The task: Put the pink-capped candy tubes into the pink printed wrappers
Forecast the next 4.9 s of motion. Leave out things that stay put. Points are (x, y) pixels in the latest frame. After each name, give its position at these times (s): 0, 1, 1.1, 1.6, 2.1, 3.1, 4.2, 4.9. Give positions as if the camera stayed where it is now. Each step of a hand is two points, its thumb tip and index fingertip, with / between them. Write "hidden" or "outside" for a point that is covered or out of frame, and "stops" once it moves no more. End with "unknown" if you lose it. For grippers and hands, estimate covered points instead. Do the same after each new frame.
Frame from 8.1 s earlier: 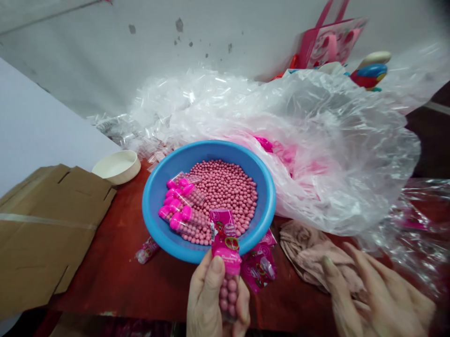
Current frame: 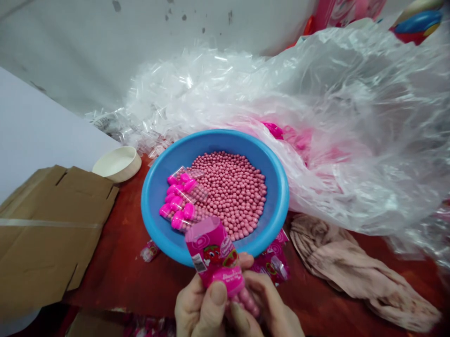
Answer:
pink printed wrapper: hidden (219, 225) (218, 222) (215, 217) (212, 221) (203, 236) (197, 262) (194, 302)
pink-capped candy tube: hidden (258, 263) (268, 234) hidden hidden (227, 207) stops

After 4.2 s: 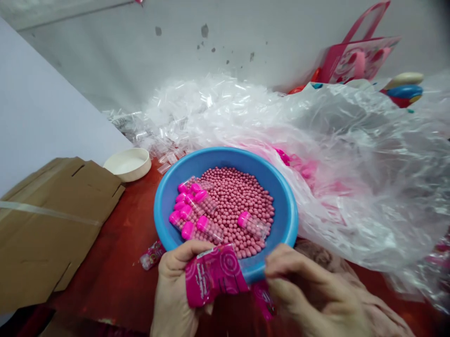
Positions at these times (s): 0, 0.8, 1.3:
pink printed wrapper: (214, 274) (215, 315) hidden
left hand: (213, 254)/(209, 253) (242, 307)/(234, 294) unknown
right hand: (256, 273)/(264, 274) (234, 295)/(213, 299) (252, 223)/(247, 226)

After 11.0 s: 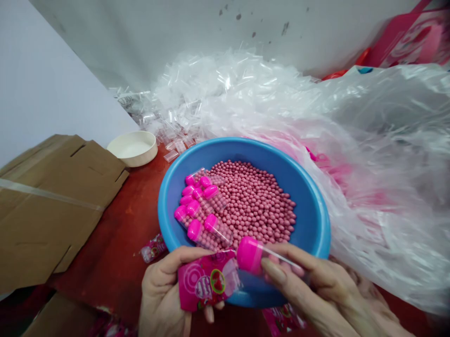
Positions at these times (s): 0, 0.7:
pink printed wrapper: (209, 280) (158, 276)
pink-capped candy tube: (267, 260) (269, 226)
left hand: (209, 267)/(208, 256) (161, 273)/(149, 255)
right hand: (262, 258)/(256, 251) (229, 232)/(226, 224)

